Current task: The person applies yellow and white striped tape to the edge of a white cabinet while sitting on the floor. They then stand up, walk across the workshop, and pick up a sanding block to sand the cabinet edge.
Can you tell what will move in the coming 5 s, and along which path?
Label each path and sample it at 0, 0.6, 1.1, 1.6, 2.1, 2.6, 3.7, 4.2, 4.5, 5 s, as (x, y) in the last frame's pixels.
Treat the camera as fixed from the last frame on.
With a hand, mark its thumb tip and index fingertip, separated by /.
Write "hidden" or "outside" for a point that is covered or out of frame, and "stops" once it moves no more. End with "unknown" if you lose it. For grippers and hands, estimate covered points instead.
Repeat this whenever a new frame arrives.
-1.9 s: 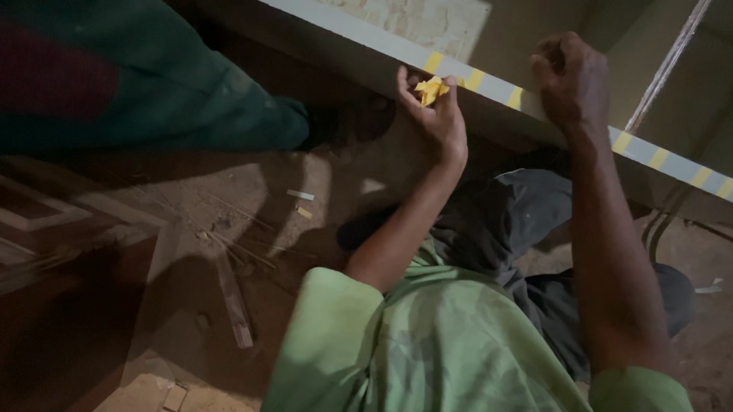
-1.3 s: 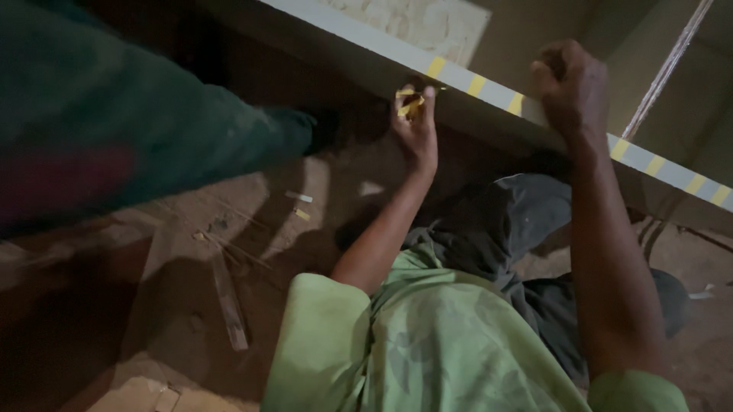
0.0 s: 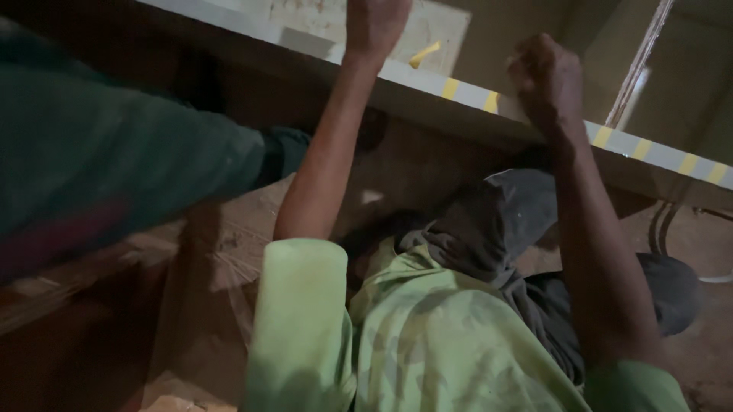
crumpled yellow tape wad: (412, 19) (450, 26) (484, 32) (497, 58) (507, 73) (469, 66) (481, 25) (473, 58) (446, 94) (404, 150)
right hand: (517, 60)/(519, 58) (536, 71)/(542, 64) (573, 106)/(583, 88) outside outside outside (716, 164)/(709, 168) (721, 155)/(709, 159) (731, 151)/(717, 151) outside/(721, 150)

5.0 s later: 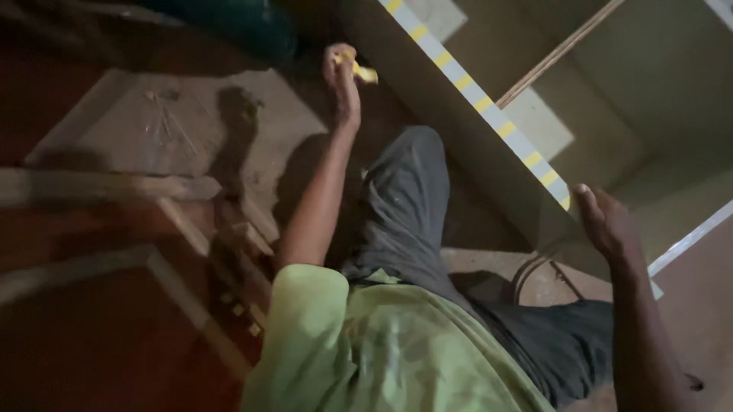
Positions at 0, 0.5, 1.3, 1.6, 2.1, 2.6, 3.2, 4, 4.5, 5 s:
crumpled yellow tape wad: (349, 64) (383, 72) (395, 33) (394, 27) (402, 43) (392, 32) (386, 48) (377, 71) (410, 59) (398, 63)
left hand: (347, 55)/(350, 52) (375, 48)/(389, 70) (412, 14)/(367, 7) (409, 16)/(367, 9) (409, 25)/(375, 19) (390, 16)/(386, 18) outside (395, 69)/(386, 63) (433, 46)/(389, 31) (408, 47)/(401, 45)

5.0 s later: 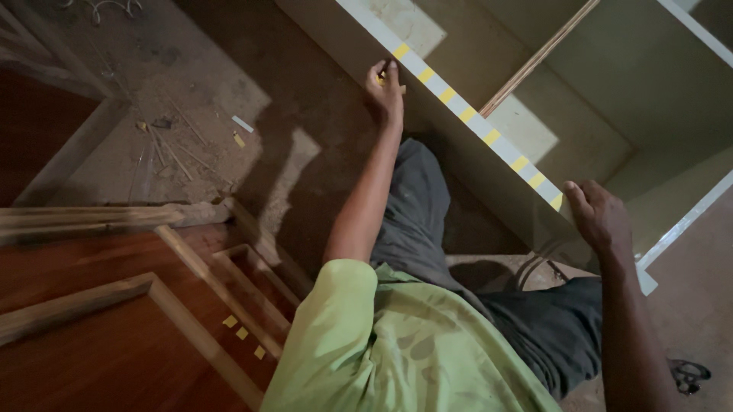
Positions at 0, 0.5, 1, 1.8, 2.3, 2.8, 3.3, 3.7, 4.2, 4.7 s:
crumpled yellow tape wad: (384, 80) (381, 71) (376, 67) outside (387, 112) (398, 114) (418, 100) (423, 97) (411, 104) (404, 91)
left hand: (392, 65)/(386, 63) (392, 59)/(392, 62) (395, 55)/(394, 63) outside (407, 109)/(387, 89) (407, 108)/(394, 95) (444, 87)/(398, 76) (440, 85)/(398, 75) (428, 89)/(398, 78) (414, 84)/(414, 87)

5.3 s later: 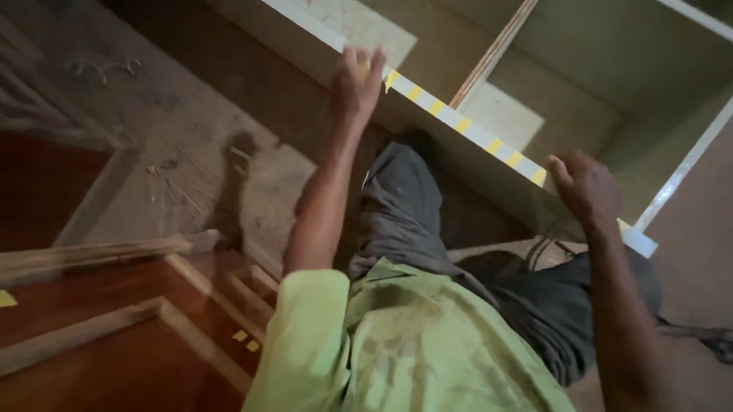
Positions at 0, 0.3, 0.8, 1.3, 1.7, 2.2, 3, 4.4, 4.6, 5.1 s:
crumpled yellow tape wad: (365, 66) (379, 52) (402, 26) (396, 137) (404, 145) (398, 136) (411, 121) (396, 71) (411, 55) (443, 20)
left hand: (385, 47)/(368, 55) (395, 59)/(392, 63) (420, 22)/(408, 25) (406, 140)/(397, 124) (415, 149)/(402, 133) (415, 117)/(398, 111) (431, 102)/(381, 102) (407, 69)/(408, 45) (404, 110)/(409, 89) (443, 20)/(446, 13)

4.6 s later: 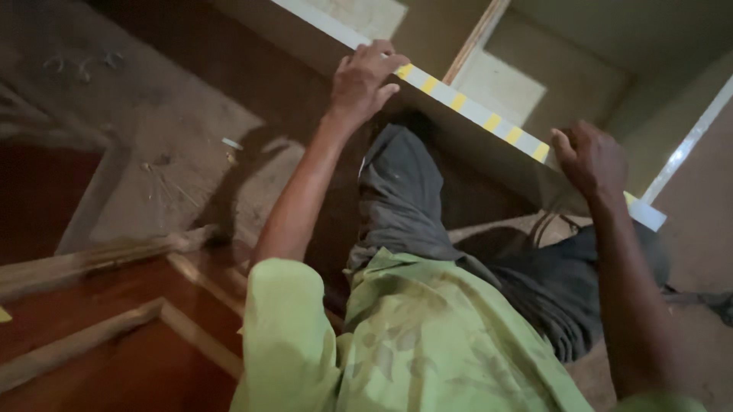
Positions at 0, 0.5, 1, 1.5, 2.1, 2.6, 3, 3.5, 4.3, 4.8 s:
crumpled yellow tape wad: (399, 29) outside (452, 12) (485, 71) (489, 74) (523, 102) (524, 127) hidden hidden hidden
left hand: (396, 90)/(400, 66) outside (450, 21)/outside (470, 66)/(487, 28) (486, 88)/(501, 28) (510, 124)/(532, 58) (508, 150)/(524, 70) (567, 152)/(578, 127) (565, 167)/(566, 111) (531, 142)/(534, 95)
right hand: (555, 134)/(562, 135) (559, 133)/(565, 133) (557, 132)/(566, 134) (540, 135)/(550, 117) (517, 152)/(526, 132) (524, 113)/(552, 70) (548, 125)/(553, 121) (545, 153)/(552, 149) (527, 222)/(551, 146) (546, 184)/(541, 146)

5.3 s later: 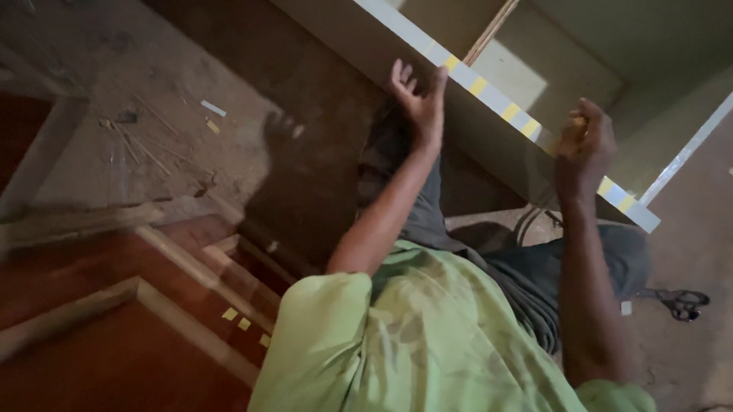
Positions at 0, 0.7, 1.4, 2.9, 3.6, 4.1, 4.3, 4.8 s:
crumpled yellow tape wad: (578, 121) (568, 120) (564, 121) (587, 112) (554, 110) (578, 98) (564, 108) (604, 122)
yellow tape strip: (451, 63) (451, 63) (451, 63) (433, 31) (577, 76) (597, 102) hidden hidden
left hand: (442, 73)/(399, 64) (445, 63)/(392, 54) (445, 63)/(390, 52) outside (553, 30)/(550, 34) (548, 99)/(543, 97) (542, 120)/(538, 112) (465, 118)/(440, 101)
right hand: (579, 120)/(584, 103) (567, 121)/(570, 108) (566, 120)/(567, 108) (585, 112)/(597, 105) (547, 125)/(565, 93) (565, 110)/(593, 83) (567, 124)/(587, 95) (597, 124)/(611, 111)

